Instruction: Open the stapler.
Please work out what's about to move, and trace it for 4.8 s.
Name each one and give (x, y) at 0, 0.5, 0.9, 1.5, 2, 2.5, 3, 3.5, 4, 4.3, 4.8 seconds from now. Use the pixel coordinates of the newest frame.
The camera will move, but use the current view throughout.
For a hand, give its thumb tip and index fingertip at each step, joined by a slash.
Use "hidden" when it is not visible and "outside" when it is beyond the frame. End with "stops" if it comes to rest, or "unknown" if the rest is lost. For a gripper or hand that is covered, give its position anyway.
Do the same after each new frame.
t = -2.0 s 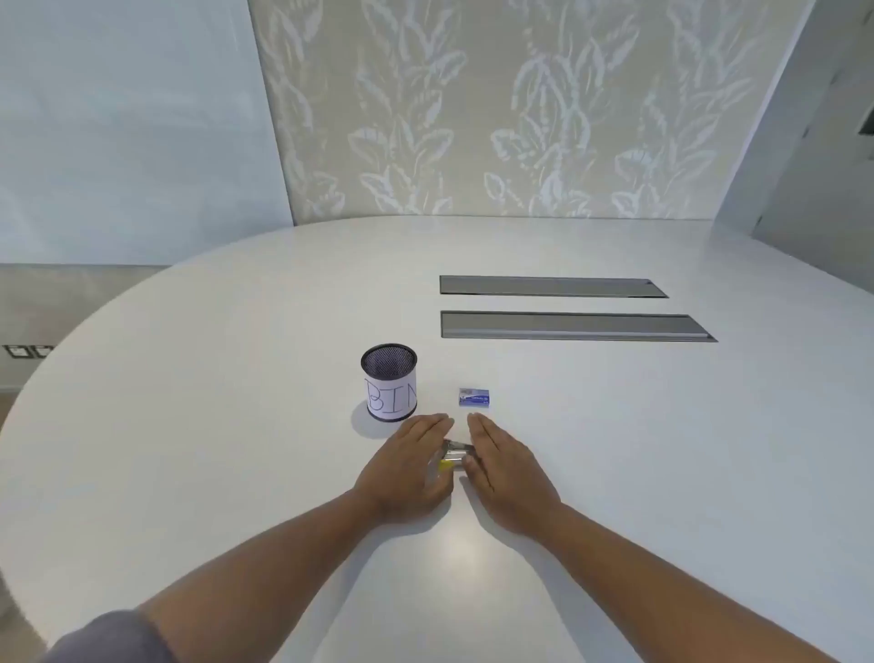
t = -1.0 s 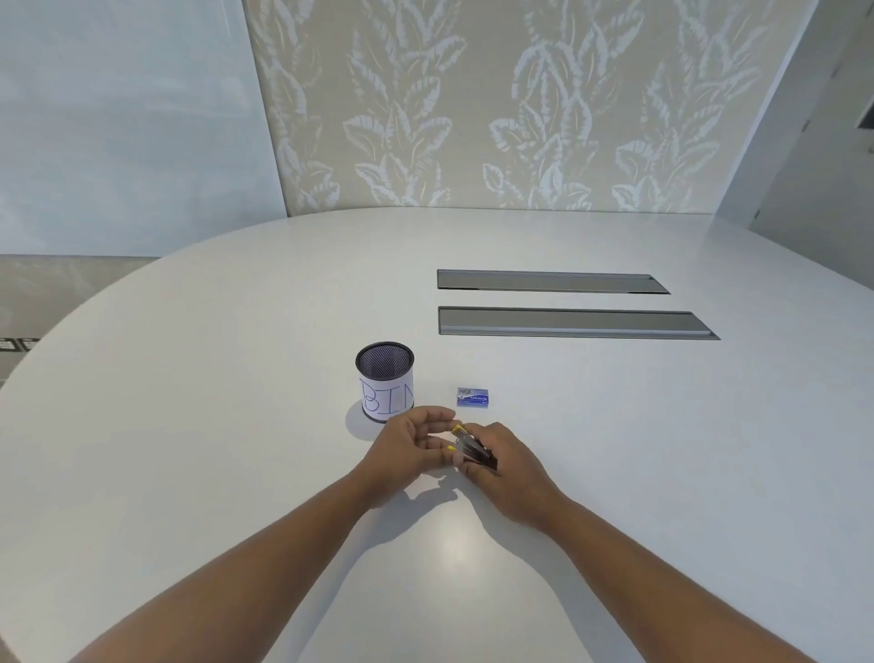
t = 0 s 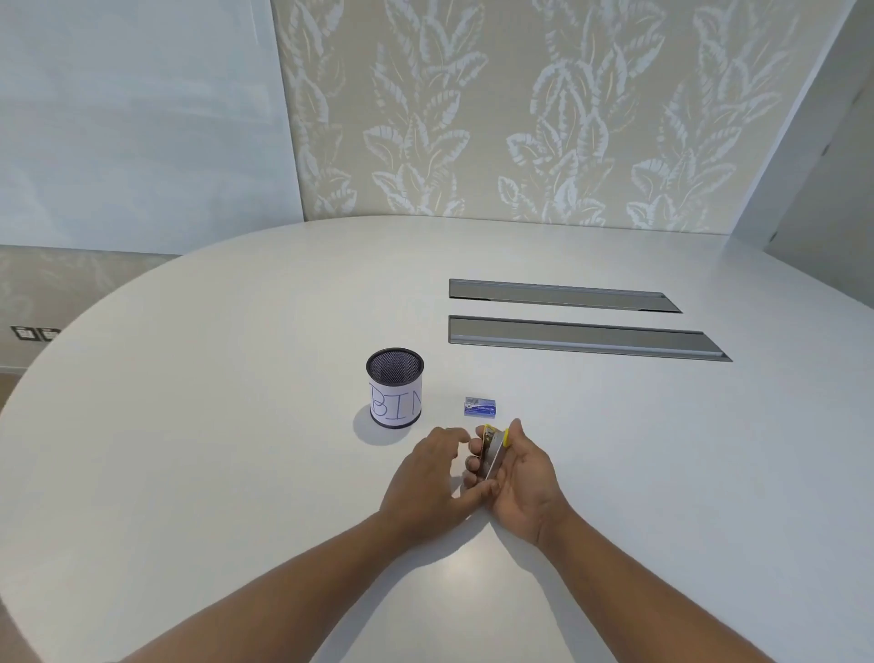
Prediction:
metal stapler with yellow tips: (493, 452) (490, 457) (490, 459) (490, 460) (464, 453) (462, 466) (459, 465) (459, 465) (459, 463) (459, 464) (465, 455)
left hand: (492, 487)/(472, 445) (495, 490)/(477, 418) (494, 493)/(483, 425) (499, 497)/(478, 420) (440, 461)/(451, 411) (451, 478)/(454, 445) (449, 478)/(456, 447) (449, 476)/(455, 457) (443, 474)/(454, 451) (445, 475)/(454, 454) (445, 458)/(453, 425)
right hand: (511, 421)/(478, 434) (500, 422)/(475, 443) (498, 423)/(470, 449) (497, 420)/(470, 443) (448, 466)/(450, 439) (449, 474)/(454, 457) (454, 468)/(454, 446) (456, 469)/(456, 454) (456, 467)/(458, 447) (457, 467)/(460, 445) (455, 458)/(466, 449)

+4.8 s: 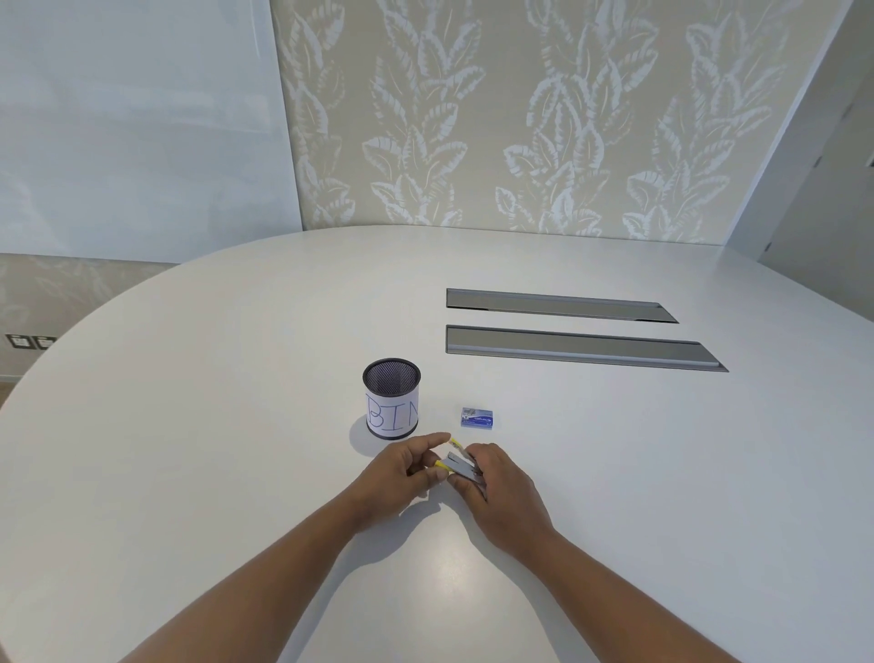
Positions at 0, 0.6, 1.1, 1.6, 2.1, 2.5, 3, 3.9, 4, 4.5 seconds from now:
metal stapler with yellow tips: (462, 466) (461, 468) (455, 470) (462, 462) (463, 464) (464, 464) (464, 463) (476, 474) (479, 472) (472, 480)
left hand: (441, 469)/(449, 435) (443, 432)/(460, 446) (436, 433)/(449, 456) (445, 439)/(464, 441) (451, 450)/(461, 442) (451, 451)/(459, 444) (450, 437)/(446, 452) (461, 452)/(448, 467) (461, 457)/(451, 466) (455, 471)/(454, 462)
right hand: (452, 470)/(462, 460) (450, 480)/(469, 481) (451, 480)/(470, 489) (453, 472)/(479, 489) (455, 471)/(477, 486) (455, 473)/(478, 490) (460, 473)/(472, 481) (479, 431)/(453, 462) (478, 433)/(455, 459) (460, 439)/(445, 480)

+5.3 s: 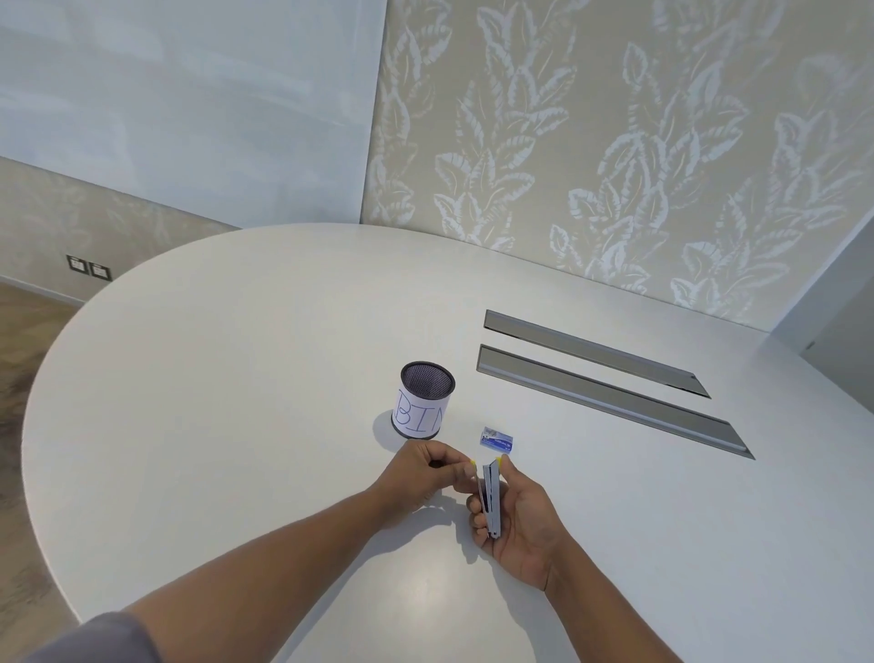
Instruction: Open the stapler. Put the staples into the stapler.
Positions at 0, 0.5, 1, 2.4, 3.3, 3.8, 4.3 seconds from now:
left hand: (473, 470)/(476, 472) (471, 472)/(472, 477) (466, 456)/(467, 470) (475, 455)/(463, 492) (469, 454)/(450, 481) (471, 441)/(447, 476) (454, 447)/(447, 469)
right hand: (499, 459)/(458, 492) (487, 458)/(454, 497) (481, 464)/(477, 475) (490, 465)/(489, 494) (514, 464)/(507, 494) (508, 478)/(505, 502) (506, 512)/(515, 514)

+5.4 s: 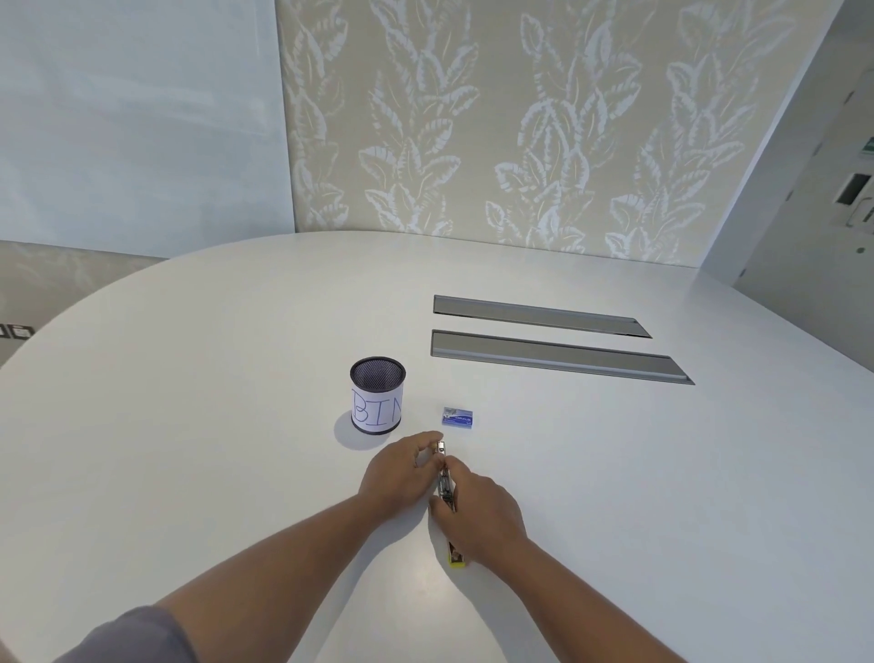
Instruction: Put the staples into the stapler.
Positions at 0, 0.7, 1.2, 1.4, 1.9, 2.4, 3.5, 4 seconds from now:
metal stapler with yellow tips: (448, 495) (444, 508) stops
left hand: (438, 454)/(441, 435) (437, 456)/(436, 422) (422, 466)/(437, 436) (426, 463)/(438, 437) (435, 460)/(443, 435) (429, 456)/(440, 438) (436, 472)/(438, 447) (434, 479)/(437, 471)
right hand: (438, 492)/(441, 459) (437, 488)/(437, 447) (429, 493)/(432, 450) (430, 492)/(439, 464) (439, 496)/(446, 469) (443, 497)/(447, 487) stops

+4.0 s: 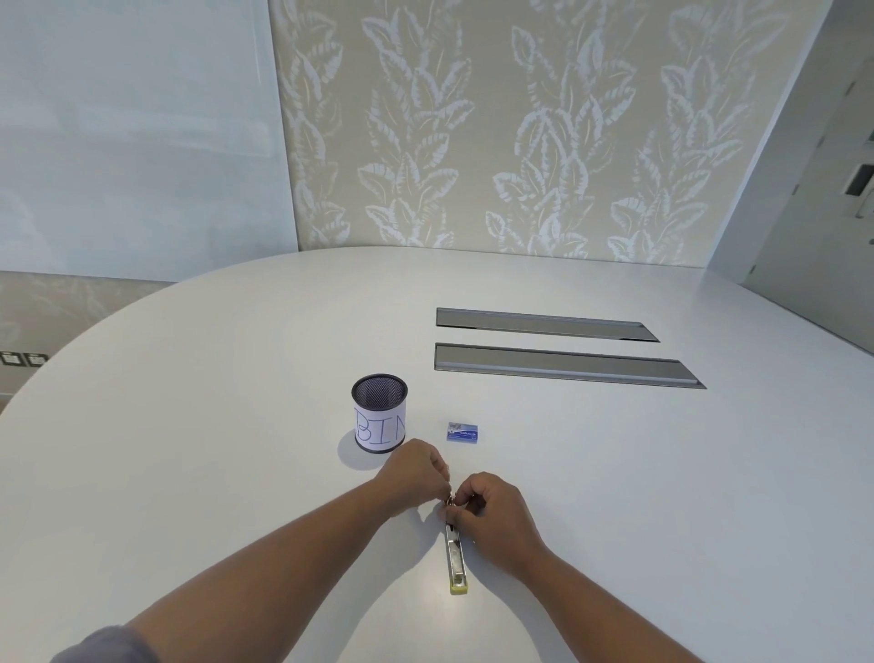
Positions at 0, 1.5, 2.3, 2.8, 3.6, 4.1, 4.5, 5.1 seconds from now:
left hand: (440, 498)/(442, 490) (370, 390)/(388, 390) (433, 422)/(437, 423) (444, 445)/(450, 438) (472, 437)/(461, 434) (465, 435)/(462, 423) stops
right hand: (447, 513)/(457, 507) (444, 513)/(460, 508) (443, 512)/(459, 506) (466, 490)/(466, 493) (479, 442)/(473, 431) (473, 440)/(475, 424) (484, 447)/(485, 435) (485, 432)/(482, 436)

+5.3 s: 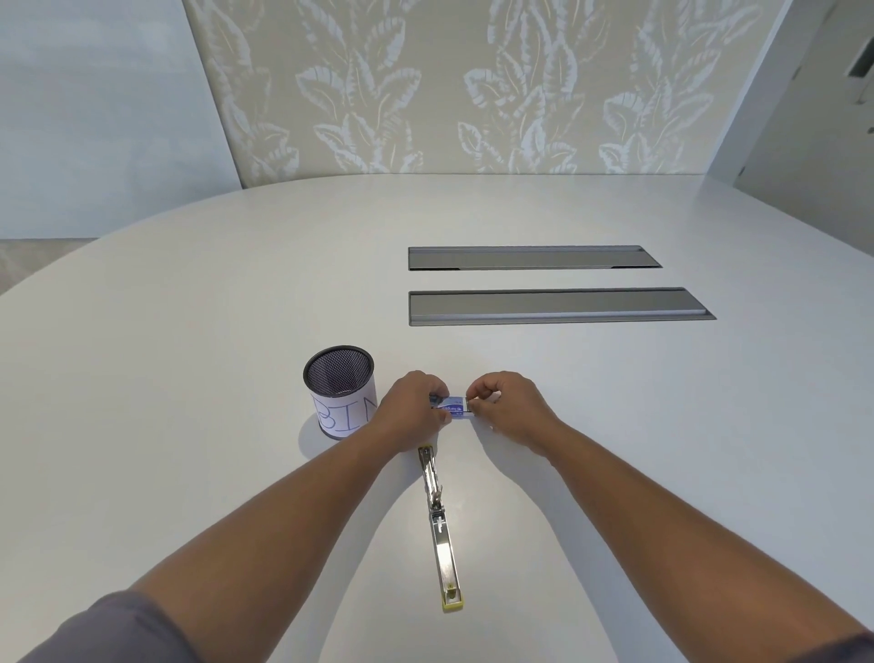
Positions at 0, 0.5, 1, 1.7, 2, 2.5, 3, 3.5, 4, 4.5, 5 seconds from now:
short strip of staples: hidden hidden (471, 413) (473, 443) (465, 439) stops
left hand: (446, 412)/(445, 396) (446, 411)/(446, 395) (446, 412)/(445, 394) (447, 412)/(444, 394) (448, 412)/(445, 394) (446, 411)/(445, 394) (446, 412)/(446, 397) (448, 412)/(448, 400) (450, 411)/(448, 400) (447, 413)/(439, 384) (417, 439)/(427, 413)
right hand: (476, 402)/(469, 404) (473, 402)/(471, 403) (472, 399)/(474, 403) (470, 434)/(472, 440) (466, 433)/(470, 434) (479, 413)/(473, 398) (483, 413)/(471, 420) (470, 419)/(467, 403) (473, 418)/(467, 401) (478, 420)/(469, 402) (468, 443)/(466, 437)

